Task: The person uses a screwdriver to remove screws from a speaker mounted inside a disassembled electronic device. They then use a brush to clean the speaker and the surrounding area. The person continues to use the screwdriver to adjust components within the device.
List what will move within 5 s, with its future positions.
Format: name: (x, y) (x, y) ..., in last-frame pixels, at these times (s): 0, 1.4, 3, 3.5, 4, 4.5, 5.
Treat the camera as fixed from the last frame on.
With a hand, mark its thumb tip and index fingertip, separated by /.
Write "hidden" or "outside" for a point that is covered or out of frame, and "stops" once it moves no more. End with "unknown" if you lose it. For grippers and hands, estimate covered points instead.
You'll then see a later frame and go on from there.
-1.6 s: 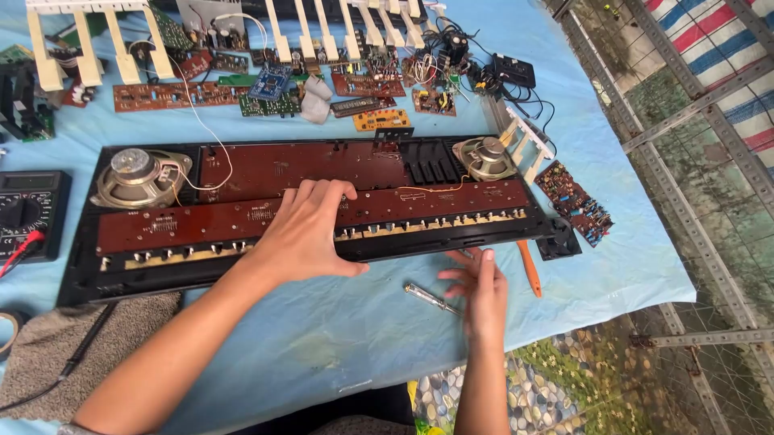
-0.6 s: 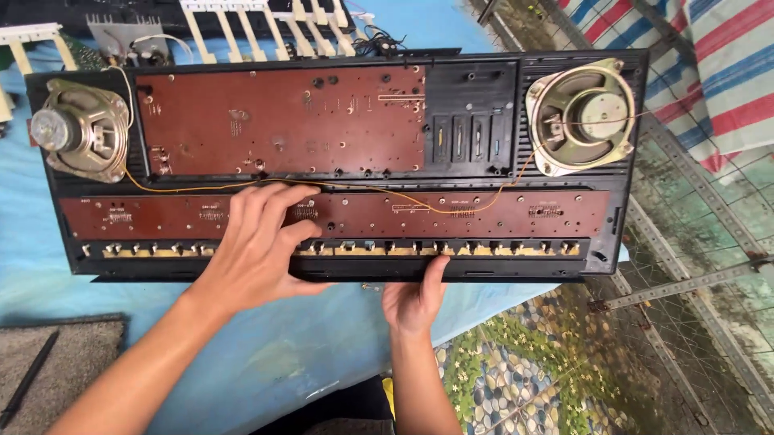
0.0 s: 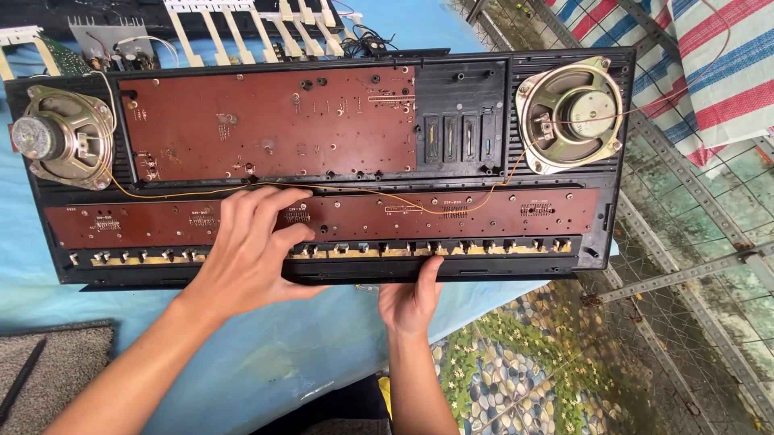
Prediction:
black electronic keyboard casing with circuit boards and speakers: (329, 173) (301, 166) (284, 184) (277, 189) (278, 187) (276, 184) (268, 186)
clear-handled screwdriver: (373, 288) (373, 288) (391, 323) (554, 267) (493, 208) (491, 202) (466, 195)
left hand: (337, 278)/(307, 233) (311, 267)/(284, 232) (388, 105)/(362, 91) (370, 146)/(339, 131) (370, 142)/(335, 137) (372, 143)/(342, 134) (375, 147)/(338, 139)
right hand: (442, 249)/(427, 238) (398, 251)/(394, 222) (387, 324)/(388, 312) (539, 257)/(581, 250) (486, 217)/(504, 229) (484, 214)/(508, 224) (463, 215)/(475, 194)

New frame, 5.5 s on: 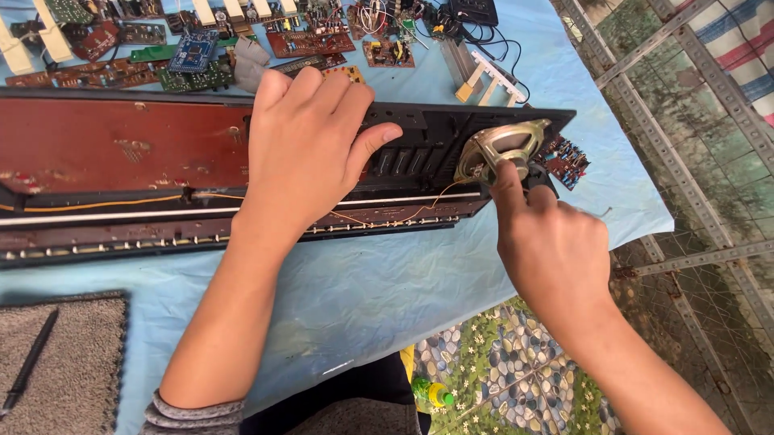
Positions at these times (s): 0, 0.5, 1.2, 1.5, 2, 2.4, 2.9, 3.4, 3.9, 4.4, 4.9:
black electronic keyboard casing with circuit boards and speakers: (260, 175) (252, 183) (247, 189) (247, 193) (261, 192) (284, 194) (284, 196) (279, 196) (275, 193) stops
clear-handled screwdriver: (493, 166) (488, 163) (486, 157) (491, 155) (507, 204) (489, 224) (490, 221) (493, 221) (486, 221) (491, 220) (488, 211)
right hand: (504, 194)/(509, 167) (495, 182)/(501, 159) (525, 206)/(507, 163) (515, 187)/(520, 187) (510, 224)/(509, 220) (486, 231)/(487, 213) (489, 230)/(491, 212) (491, 225)/(490, 214) (486, 227)/(484, 220) (490, 225)/(489, 217) (497, 220)/(488, 214)

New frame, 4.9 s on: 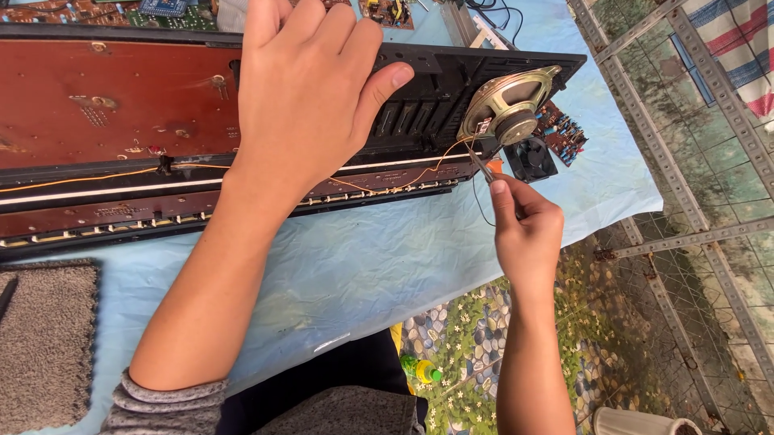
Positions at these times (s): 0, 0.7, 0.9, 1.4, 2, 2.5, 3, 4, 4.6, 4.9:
black electronic keyboard casing with circuit boards and speakers: (254, 139) (252, 141) (266, 142) (306, 131) (308, 132) (306, 133) (295, 136) (325, 150) (308, 163) (350, 156)
clear-handled screwdriver: (489, 176) (487, 180) (511, 187) (548, 177) (549, 175) (546, 164) (541, 145) (568, 205) (566, 139) (571, 143)
left hand: (412, 62)/(351, 63) (417, 62)/(358, 56) (407, 57)/(352, 57) (380, 61)/(342, 35) (380, 65)/(340, 37) (385, 61)/(340, 43) (387, 52)/(333, 52) (390, 86)/(348, 67) (458, 101)/(401, 66) (559, 155)/(539, 95)
right hand: (499, 185)/(488, 180) (497, 185)/(471, 197) (519, 204)/(517, 202) (545, 186)/(547, 171) (547, 182)/(549, 168) (543, 162)/(554, 198) (547, 147)/(555, 186) (562, 220)/(572, 213) (563, 155)/(556, 142) (568, 159)/(561, 144)

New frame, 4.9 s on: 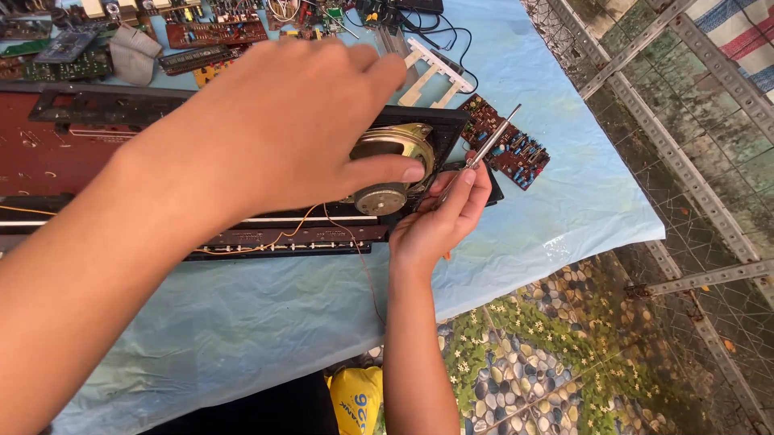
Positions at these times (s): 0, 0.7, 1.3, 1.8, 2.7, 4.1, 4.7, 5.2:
black electronic keyboard casing with circuit boards and speakers: (127, 181) (147, 184) (173, 193) (174, 194) (173, 192) (173, 178) (158, 189) (150, 189)
clear-handled screwdriver: (476, 158) (480, 276) (427, 255) (423, 260) (425, 258) (428, 254) (446, 247) (436, 241)
left hand: (410, 169)/(370, 97) (408, 256)/(365, 139) (395, 271)/(360, 173) (391, 273)/(361, 174) (395, 276)/(361, 172) (437, 175)/(382, 162) (434, 170)/(383, 163) (435, 165)/(382, 163)
right hand: (471, 177)/(470, 160) (505, 296)/(495, 293) (401, 362)/(404, 343) (405, 368)/(411, 356) (418, 363)/(404, 352) (381, 353)/(416, 334) (461, 362)/(467, 339) (444, 361)/(446, 338)

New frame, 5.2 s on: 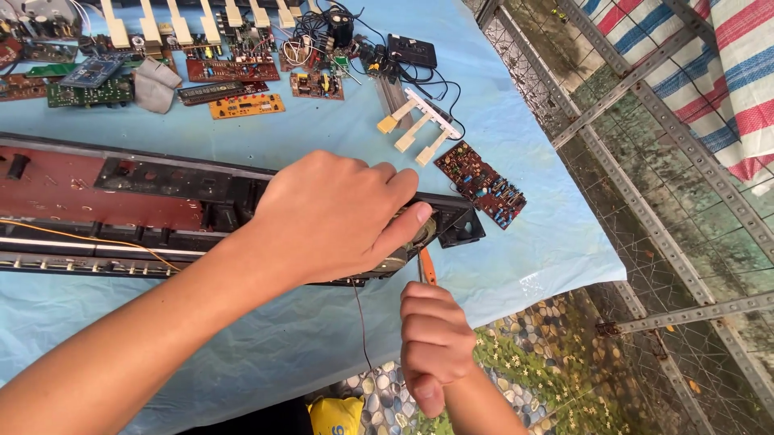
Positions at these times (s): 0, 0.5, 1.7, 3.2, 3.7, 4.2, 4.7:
black electronic keyboard casing with circuit boards and speakers: (175, 217) (176, 220) (118, 215) (127, 216) (130, 215) (124, 215) (117, 201)
clear-handled screwdriver: (423, 275) (426, 281) (423, 263) (432, 251) (427, 251) (461, 269) (478, 261)
left hand: (425, 210)/(379, 204) (423, 212)/(383, 203) (399, 213)/(382, 212) (406, 209)/(386, 211) (409, 212)/(387, 213) (407, 213)/(387, 206) (390, 196)/(395, 160)
right hand: (428, 381)/(428, 363) (418, 381)/(445, 364) (416, 417)/(446, 383) (480, 399)/(450, 366) (418, 400)/(460, 369) (540, 365)/(487, 338) (521, 299)/(524, 290)

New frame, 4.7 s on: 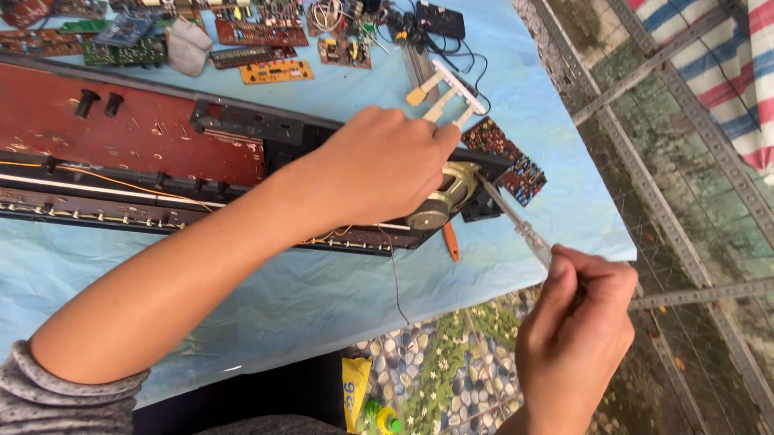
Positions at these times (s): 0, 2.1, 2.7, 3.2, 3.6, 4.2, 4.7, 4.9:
black electronic keyboard casing with circuit boards and speakers: (193, 163) (179, 104) (171, 107) (165, 105) (160, 104) (150, 101) (132, 100) (127, 106)
clear-handled screwdriver: (527, 232) (452, 217) (415, 250) (437, 228) (467, 160) (448, 96) (450, 95) (449, 87)
orange-handled paintbrush: hidden (442, 203) (396, 233) (418, 208) (412, 203) stops
left hand: (441, 168)/(446, 134) (341, 60)/(332, 55) (323, 65)/(316, 62) unknown
right hand: (568, 267)/(569, 259) (443, 224)/(455, 229) (403, 256)/(413, 255) (427, 231)/(435, 232) (460, 177)/(468, 169) (450, 101)/(452, 106) (462, 91)/(453, 127) (450, 96)/(453, 104)

